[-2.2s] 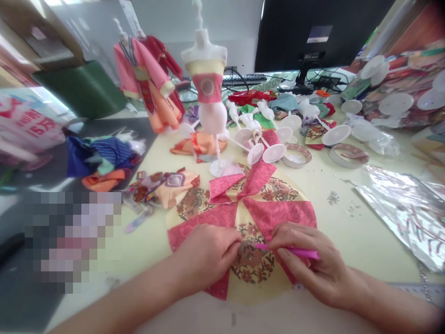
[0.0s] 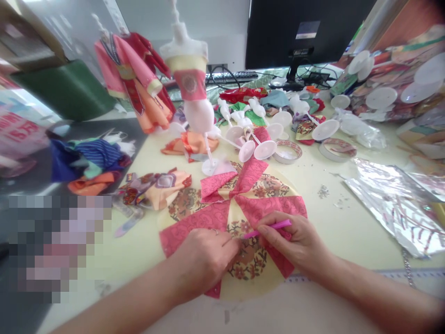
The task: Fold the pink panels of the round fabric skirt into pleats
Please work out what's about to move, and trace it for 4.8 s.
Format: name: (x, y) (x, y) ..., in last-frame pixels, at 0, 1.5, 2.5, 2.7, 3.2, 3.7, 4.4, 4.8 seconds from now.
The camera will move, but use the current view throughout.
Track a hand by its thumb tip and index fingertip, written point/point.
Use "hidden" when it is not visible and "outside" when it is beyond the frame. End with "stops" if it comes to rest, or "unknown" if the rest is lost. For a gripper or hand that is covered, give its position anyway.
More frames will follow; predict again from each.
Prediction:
pink craft pen: (266, 229) (275, 227) (278, 219) (275, 220) (281, 222) (280, 258) (279, 259) (281, 262)
left hand: (232, 249)/(236, 252) (234, 248)/(239, 250) (230, 229)/(232, 235) (231, 231)/(234, 238) (234, 228)/(232, 235) (225, 222)/(220, 228) (228, 221)/(224, 226) (227, 219)/(224, 226)
right hand: (260, 226)/(259, 236) (267, 224)/(265, 233) (277, 212)/(268, 221) (272, 210)/(268, 227) (281, 215)/(274, 223) (282, 261)/(263, 257) (281, 259)/(261, 255) (282, 261)/(263, 259)

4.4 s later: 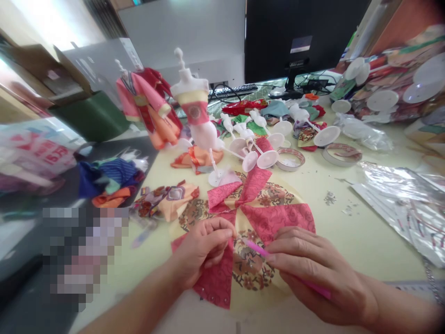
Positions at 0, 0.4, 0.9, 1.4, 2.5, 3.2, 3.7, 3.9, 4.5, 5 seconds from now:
pink craft pen: (284, 267) (286, 271) (279, 248) (277, 249) (276, 246) (279, 246) (281, 241) (275, 240) (262, 256) (260, 260)
left hand: (234, 231)/(231, 236) (233, 229)/(232, 235) (241, 250)/(247, 258) (239, 253)/(244, 260) (240, 260)/(244, 261) (246, 263)/(247, 262) (242, 252)/(246, 254) (238, 247)/(244, 251) (231, 246)/(232, 254) (223, 237)/(223, 244)
right hand: (286, 268)/(266, 264) (287, 270)/(267, 267) (278, 244)/(272, 250) (274, 249)/(269, 252) (274, 244)/(270, 249) (277, 244)/(274, 250) (281, 239)/(273, 243) (276, 249)/(259, 245) (274, 265)/(250, 262) (271, 265)/(248, 264)

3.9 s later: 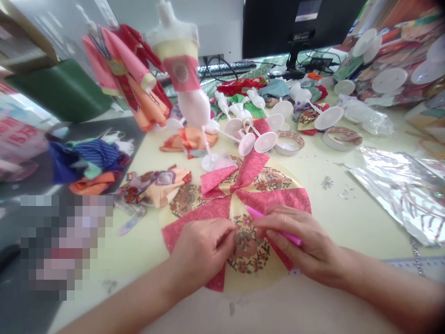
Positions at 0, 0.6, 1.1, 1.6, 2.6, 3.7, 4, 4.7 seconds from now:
pink craft pen: (273, 225) (258, 241) (256, 245) (259, 216) (266, 201) (258, 252) (247, 240) (263, 240)
round pink and yellow fabric skirt: (234, 205) (234, 205) (234, 205) (235, 206) (231, 212) (246, 209) (242, 208) (243, 207)
left hand: (233, 232)/(239, 235) (225, 231)/(226, 239) (216, 222)/(217, 229) (201, 206)/(199, 215) (198, 194)/(198, 200) (189, 220)/(189, 223) (188, 204)/(189, 204) (193, 184)/(192, 189)
right hand: (273, 234)/(255, 229) (270, 249)/(245, 247) (267, 249)/(243, 248) (272, 229)/(252, 224) (277, 224)/(260, 216) (273, 263)/(254, 263) (258, 258)/(244, 253) (268, 249)/(248, 244)

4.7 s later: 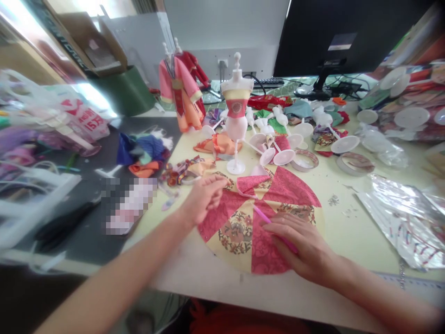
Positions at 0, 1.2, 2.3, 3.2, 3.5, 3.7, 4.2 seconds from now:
pink craft pen: (274, 229) (282, 232) (281, 235) (282, 235) (283, 236) (285, 238) (279, 249)
left hand: (227, 181)/(224, 185) (249, 209)/(252, 214) (250, 212)/(253, 218) (252, 212)/(253, 219) (253, 214)/(253, 221) (251, 214)/(253, 220) (247, 238)/(249, 245)
right hand: (277, 236)/(263, 230) (285, 238)/(272, 228) (286, 239)/(270, 233) (287, 239)/(271, 233) (287, 240)/(272, 234) (288, 241)/(273, 235) (279, 249)/(274, 255)

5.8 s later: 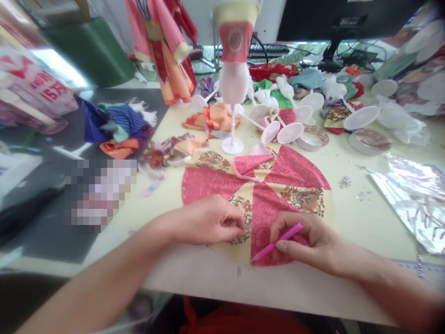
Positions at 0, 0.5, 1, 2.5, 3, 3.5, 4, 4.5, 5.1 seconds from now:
pink craft pen: (277, 242) (278, 242) (278, 242) (289, 231) (313, 204) (297, 183) (306, 204) (297, 179) (328, 157)
round pink and yellow fabric skirt: (256, 190) (256, 190) (256, 190) (256, 190) (256, 190) (257, 190) (256, 195) (255, 196) (259, 180)
left hand: (240, 234)/(244, 240) (240, 240)/(243, 246) (242, 249)/(241, 256) (259, 264)/(244, 252) (257, 261)/(241, 251) (214, 192)/(210, 190) (203, 175)/(200, 175) (196, 179)/(191, 185) (207, 150)/(209, 152)
right hand: (275, 244)/(275, 247) (279, 245)/(278, 247) (280, 245)/(279, 248) (283, 229)/(285, 236) (303, 206)/(292, 206) (294, 189)/(284, 181) (303, 197)/(291, 194) (298, 192)/(288, 189) (323, 167)/(312, 163)

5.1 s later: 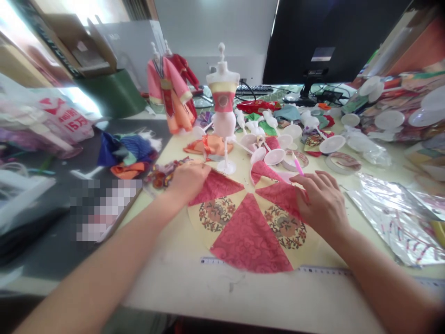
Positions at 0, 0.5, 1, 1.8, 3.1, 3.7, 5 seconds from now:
pink craft pen: (302, 178) (277, 199) (279, 193) (280, 208) (266, 231) (270, 231) (264, 242)
left hand: (204, 172)/(206, 174) (205, 202)/(202, 204) (216, 192)/(213, 196) (237, 201)/(243, 189) (242, 216)/(242, 187) (242, 216)/(244, 184) (222, 220)/(220, 230)
right hand: (300, 187)/(291, 183) (276, 210)/(268, 207) (282, 203)/(272, 202) (281, 217)/(266, 210) (273, 240)/(262, 232) (274, 233)/(265, 231) (264, 241)/(258, 242)

